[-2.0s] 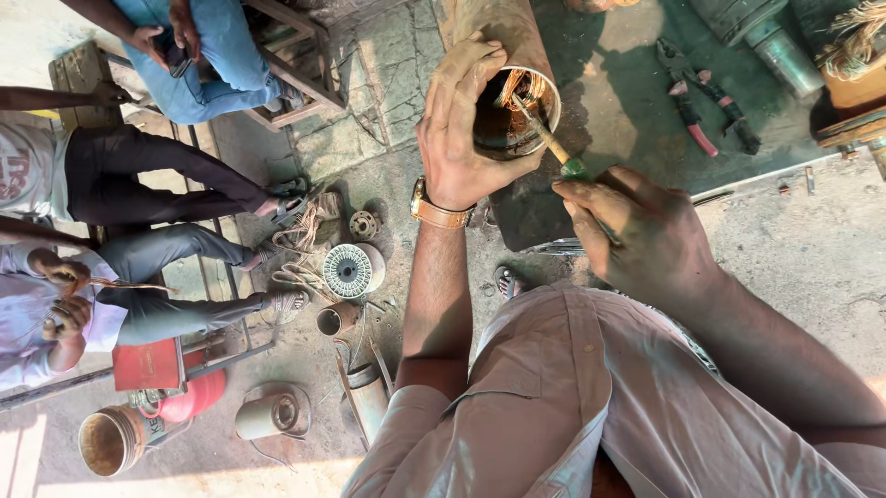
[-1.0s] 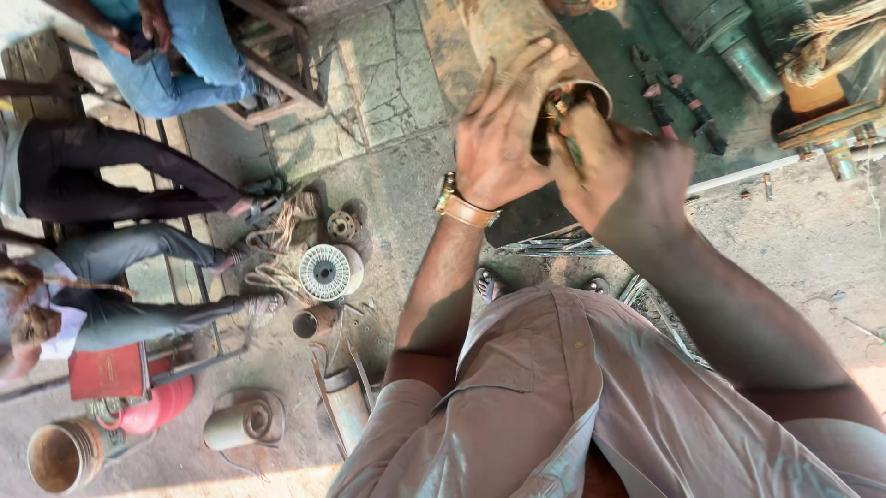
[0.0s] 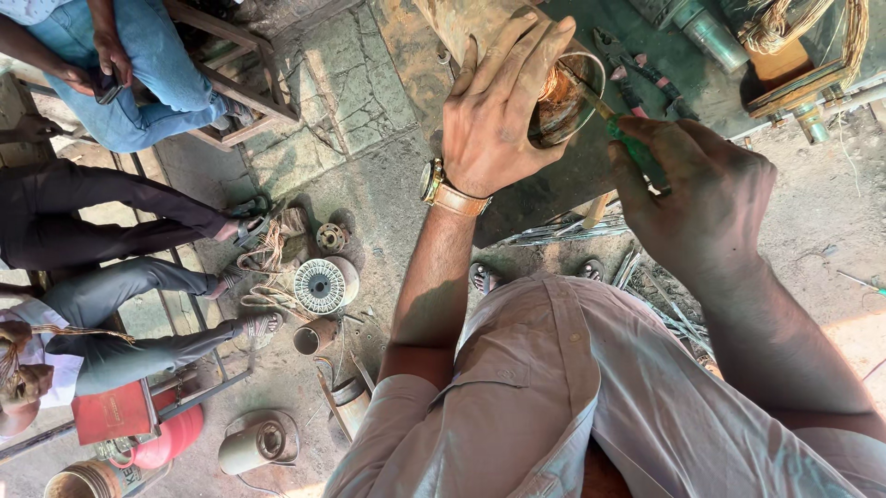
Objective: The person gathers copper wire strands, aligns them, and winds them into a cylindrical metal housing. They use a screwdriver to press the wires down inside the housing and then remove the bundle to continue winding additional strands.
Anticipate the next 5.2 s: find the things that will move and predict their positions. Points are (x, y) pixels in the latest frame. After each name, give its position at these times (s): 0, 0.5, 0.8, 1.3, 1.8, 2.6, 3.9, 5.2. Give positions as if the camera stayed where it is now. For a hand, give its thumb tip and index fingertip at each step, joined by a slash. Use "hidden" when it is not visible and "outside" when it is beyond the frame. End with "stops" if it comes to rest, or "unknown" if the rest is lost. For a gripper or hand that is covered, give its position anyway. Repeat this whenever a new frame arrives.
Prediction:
rusty cylindrical metal housing: (515, 53) (510, 59) (506, 57) (501, 60) (486, 63) (483, 31) (499, 54) (480, 76)
green-handled screwdriver: (616, 127) (620, 135) (605, 151) (579, 152) (543, 132) (579, 135) (688, 98) (663, 68)
left hand: (565, 128)/(566, 26) (562, 133)/(558, 34) (549, 133)/(538, 36) (541, 142)/(539, 46) (537, 142)/(525, 55) (561, 144)/(559, 51) (573, 158)/(582, 126) (547, 141)/(548, 125)
right hand: (615, 143)/(630, 129) (632, 151)/(638, 137) (621, 171)/(621, 144) (610, 175)/(591, 145) (554, 148)/(546, 151) (609, 138)/(609, 143) (684, 105)/(681, 92) (556, 213)/(548, 198)

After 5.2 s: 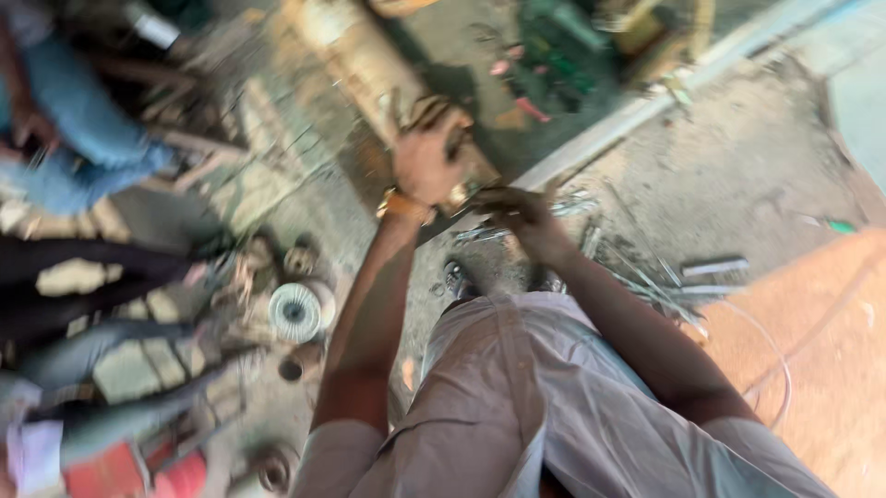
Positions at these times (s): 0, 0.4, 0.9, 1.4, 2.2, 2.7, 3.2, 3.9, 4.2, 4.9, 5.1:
rusty cylindrical metal housing: (381, 90) (378, 93) (381, 91) (382, 94) (385, 88) (386, 84) (389, 85) (396, 86) (409, 94) (401, 75) (382, 55)
left hand: (464, 143)/(461, 128) (455, 135)/(450, 133) (456, 141)/(452, 131) (444, 134)/(450, 134) (451, 107)/(447, 106) (455, 107)/(448, 108) (457, 103)/(451, 105) (458, 104)/(454, 106) (466, 110)/(458, 101) (412, 46)/outside (441, 76)/(363, 5)
right hand: (494, 212)/(483, 199) (439, 184)/(437, 166) (452, 181)/(452, 154) (456, 162)/(447, 156) (473, 144)/(465, 139) (477, 144)/(466, 140) (495, 139)/(472, 134) (500, 150)/(478, 146) (507, 158)/(498, 154) (485, 144)/(473, 138) (473, 121)/(459, 112)

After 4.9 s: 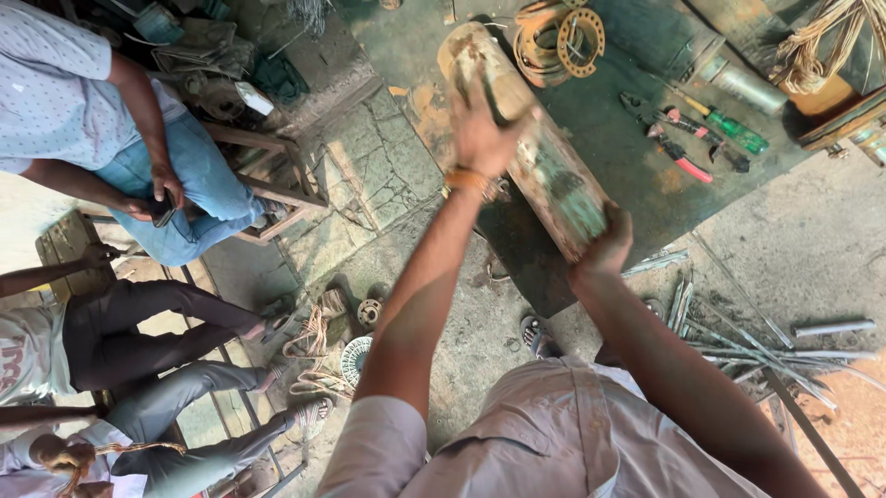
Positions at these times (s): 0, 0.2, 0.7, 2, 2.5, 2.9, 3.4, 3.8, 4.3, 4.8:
rusty cylindrical metal housing: (526, 141) (511, 123) (532, 145) hidden hidden hidden (553, 155) stops
looped bundle of copper wire strands: hidden hidden hidden hidden (620, 280) (628, 272) (664, 324) (493, 311) (462, 289) (491, 309)
left hand: (542, 115)/(470, 66) (575, 141)/(506, 81) (573, 134)/(500, 84) unknown
right hand: (613, 204)/(597, 199) (600, 183)/(582, 173) (616, 209)/(578, 182) (576, 181)/(571, 199) (640, 291)/(629, 308) (665, 317)/(653, 332) (737, 403)/(726, 416) (585, 369)/(575, 386) (499, 353)/(498, 350) (511, 305)/(501, 293)

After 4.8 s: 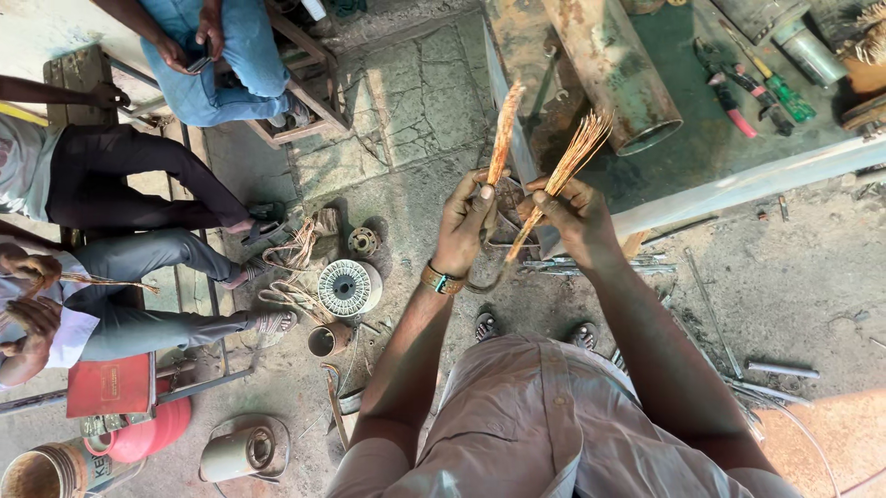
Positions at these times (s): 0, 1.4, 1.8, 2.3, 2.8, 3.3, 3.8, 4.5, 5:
looped bundle of copper wire strands: (519, 194) (475, 231) (384, 328) (333, 371) (290, 384) (293, 377) (339, 344) (359, 341) (372, 335)
left hand: (489, 191)/(504, 185) (491, 234)/(485, 212) (410, 308)/(393, 292) (355, 332)/(335, 316) (319, 341)/(296, 328) (309, 346)/(295, 335) (360, 323)/(343, 306) (383, 317)/(371, 305) (396, 316)/(386, 302)
right hand: (538, 197)/(530, 188) (553, 192)/(552, 178) (428, 249)/(426, 240) (340, 309)/(348, 306) (287, 358)/(297, 348) (330, 331)/(326, 325) (373, 314)/(367, 302) (403, 295)/(400, 287) (420, 271)/(421, 267)

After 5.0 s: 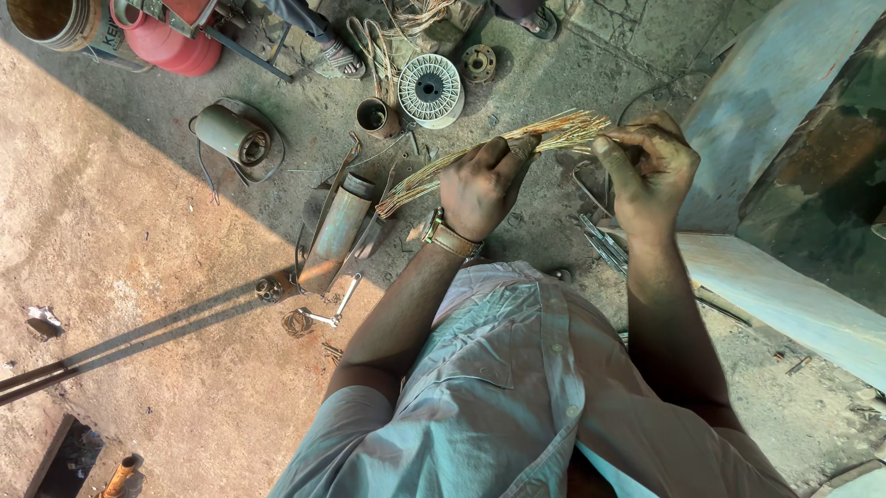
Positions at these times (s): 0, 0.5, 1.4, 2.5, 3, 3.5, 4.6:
looped bundle of copper wire strands: (491, 155) (520, 178) (495, 180) (336, 170) (366, 181) (369, 221) (367, 214)
left hand: (527, 159)/(535, 139) (548, 192)/(555, 176) (513, 174)/(513, 161) (337, 171)/(345, 160) (360, 185)/(369, 174) (399, 215)/(406, 199) (396, 210)/(407, 191)
right hand: (597, 142)/(603, 139) (621, 148)/(623, 140) (555, 220)/(548, 207) (367, 216)/(362, 175) (413, 228)/(409, 180) (425, 231)/(425, 210) (434, 234)/(444, 236)

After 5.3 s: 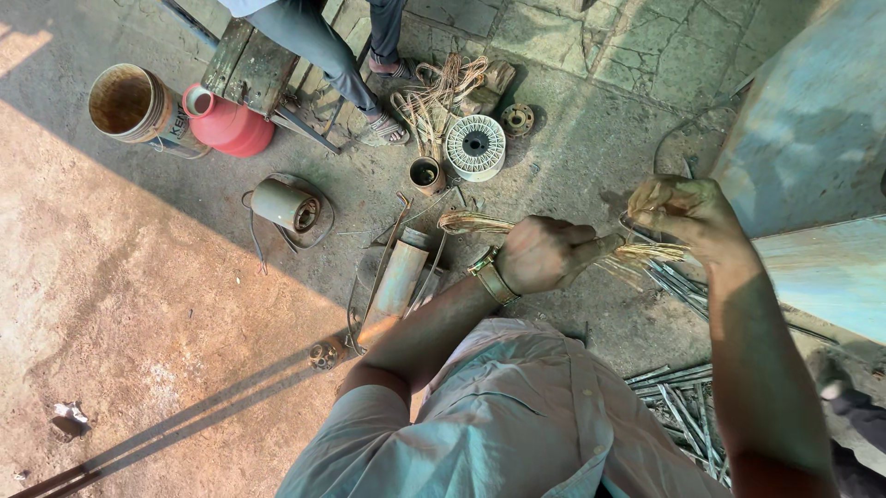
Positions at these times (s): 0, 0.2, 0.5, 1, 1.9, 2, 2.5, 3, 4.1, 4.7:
looped bundle of copper wire strands: (565, 242) (569, 232) (566, 229) (560, 231) (633, 262) (637, 259) (636, 271) (700, 297) (682, 233) (682, 222)
left hand: (586, 252)/(612, 235) (595, 243)/(607, 223) (588, 238)/(609, 210) (602, 235)/(622, 210) (651, 258)/(663, 251) (651, 254)/(663, 248) (652, 271)/(663, 265) (699, 281)/(710, 275) (704, 244)/(726, 244) (706, 240)/(722, 243)
right hand: (639, 217)/(645, 210) (645, 230)/(651, 225) (634, 241)/(638, 225) (633, 239)/(630, 241) (666, 285)/(677, 265) (669, 283)/(680, 262) (688, 298)/(697, 285) (767, 323)/(837, 304) (717, 264)/(750, 280) (724, 271)/(733, 286)

